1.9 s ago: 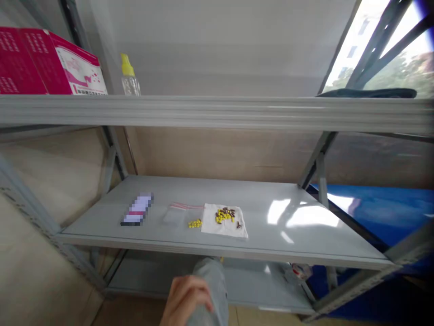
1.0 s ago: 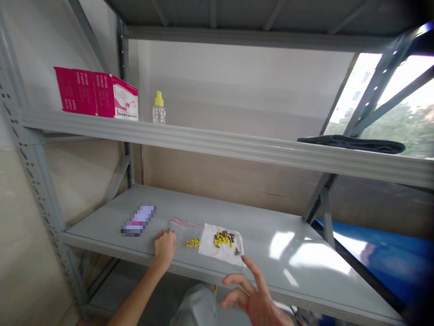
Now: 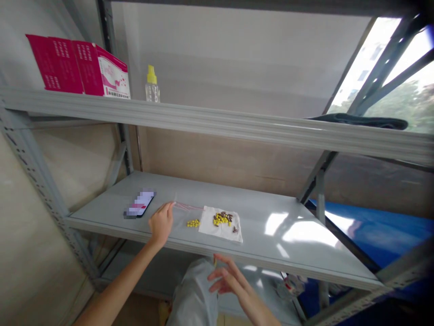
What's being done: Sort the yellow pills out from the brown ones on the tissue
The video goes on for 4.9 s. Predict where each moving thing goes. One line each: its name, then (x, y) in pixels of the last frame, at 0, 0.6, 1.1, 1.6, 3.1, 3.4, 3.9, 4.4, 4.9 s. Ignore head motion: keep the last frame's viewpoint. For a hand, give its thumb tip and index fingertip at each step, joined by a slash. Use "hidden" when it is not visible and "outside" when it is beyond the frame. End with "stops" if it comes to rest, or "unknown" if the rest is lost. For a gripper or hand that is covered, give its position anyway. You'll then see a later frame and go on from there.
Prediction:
small clear zip bag with red seal: (173, 209) (206, 237) (217, 223) (216, 227) (218, 230) stops
left hand: (172, 206)/(174, 205) (201, 225)/(197, 240) (218, 220)/(217, 219) (218, 221)/(215, 230) stops
right hand: (225, 267)/(212, 255) (216, 233)/(212, 240) (221, 219)/(215, 223) (217, 226)/(213, 231) (219, 226)/(217, 230) stops

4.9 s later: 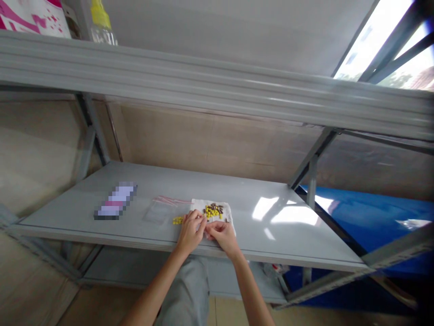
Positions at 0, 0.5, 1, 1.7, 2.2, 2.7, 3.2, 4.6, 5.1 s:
right hand: (206, 227)/(205, 231) (209, 224)/(205, 227) (207, 226)/(205, 229) (208, 225)/(205, 228) (207, 225)/(207, 226) (207, 226)/(205, 222) (207, 226)/(207, 225) (208, 224)/(206, 223) (207, 225)/(204, 229)

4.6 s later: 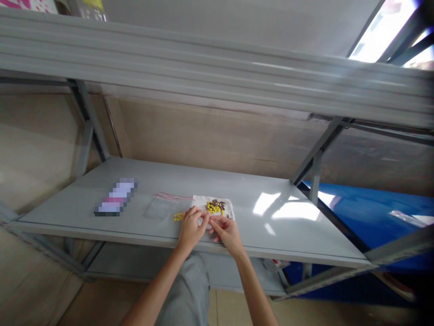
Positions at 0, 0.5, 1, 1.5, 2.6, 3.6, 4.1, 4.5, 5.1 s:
small clear zip bag with red seal: (209, 226) (208, 227) (207, 226) (209, 226) (209, 226) (214, 234) (207, 215) stops
left hand: (208, 215)/(206, 223) (208, 215)/(207, 223) (205, 214)/(207, 223) (207, 217)/(208, 222) (206, 220)/(208, 225) (218, 261)/(222, 226) (207, 212)/(207, 205) (208, 216)/(209, 210) (208, 217)/(207, 212)
right hand: (210, 221)/(207, 219) (208, 222)/(206, 225) (208, 222)/(206, 224) (209, 218)/(211, 220) (210, 222)/(207, 221) (206, 236)/(202, 232) (220, 217)/(217, 213) (215, 214)/(214, 212) (215, 212)/(214, 212)

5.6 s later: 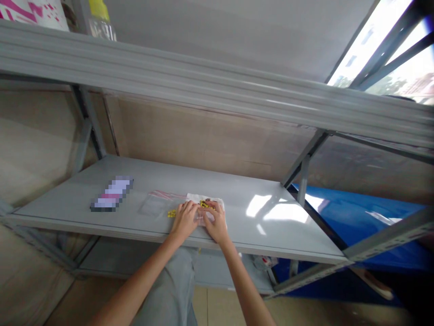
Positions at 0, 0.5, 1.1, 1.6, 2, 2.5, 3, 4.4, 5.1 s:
right hand: (204, 213)/(201, 210) (210, 212)/(213, 208) (209, 212)/(210, 212) (206, 212)/(205, 210) (204, 213)/(202, 212) (203, 213)/(200, 212) (208, 210)/(208, 209) (205, 214)/(206, 213) (204, 216)/(203, 214)

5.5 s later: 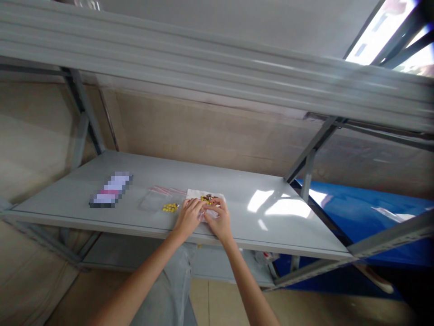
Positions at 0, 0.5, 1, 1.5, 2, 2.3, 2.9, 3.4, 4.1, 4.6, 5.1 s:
small clear zip bag with red seal: (201, 214) (202, 212) (199, 212) (179, 202) (188, 206) (198, 212) (201, 214) stops
left hand: (201, 211)/(207, 205) (202, 208)/(207, 205) (198, 205)/(203, 200) (181, 195)/(181, 196) (194, 201)/(195, 195) (198, 206)/(203, 202) (203, 211)/(207, 205) (202, 208)/(205, 204) (207, 211)/(203, 210) (204, 209)/(203, 208) (200, 208)/(200, 207)
right hand: (205, 210)/(203, 208) (215, 205)/(212, 203) (207, 209)/(205, 204) (215, 208)/(216, 207) (216, 204)/(215, 204) (206, 211)/(204, 207) (207, 210)/(203, 208) (215, 207)/(212, 204) (217, 207)/(218, 206) (217, 207)/(218, 206) (206, 211)/(206, 209)

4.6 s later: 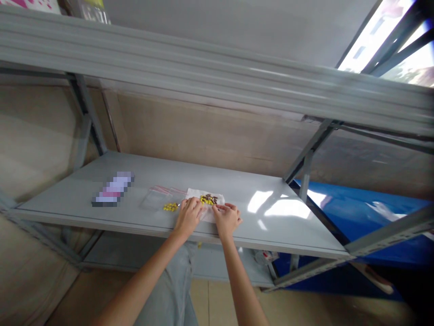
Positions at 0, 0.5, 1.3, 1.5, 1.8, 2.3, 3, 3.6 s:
right hand: (216, 206)/(217, 206) (206, 210)/(206, 208) (225, 204)/(222, 208) (218, 207)/(222, 207) (218, 210)/(220, 211) (208, 209)/(208, 209) (219, 204)/(214, 205) (216, 208)/(217, 208)

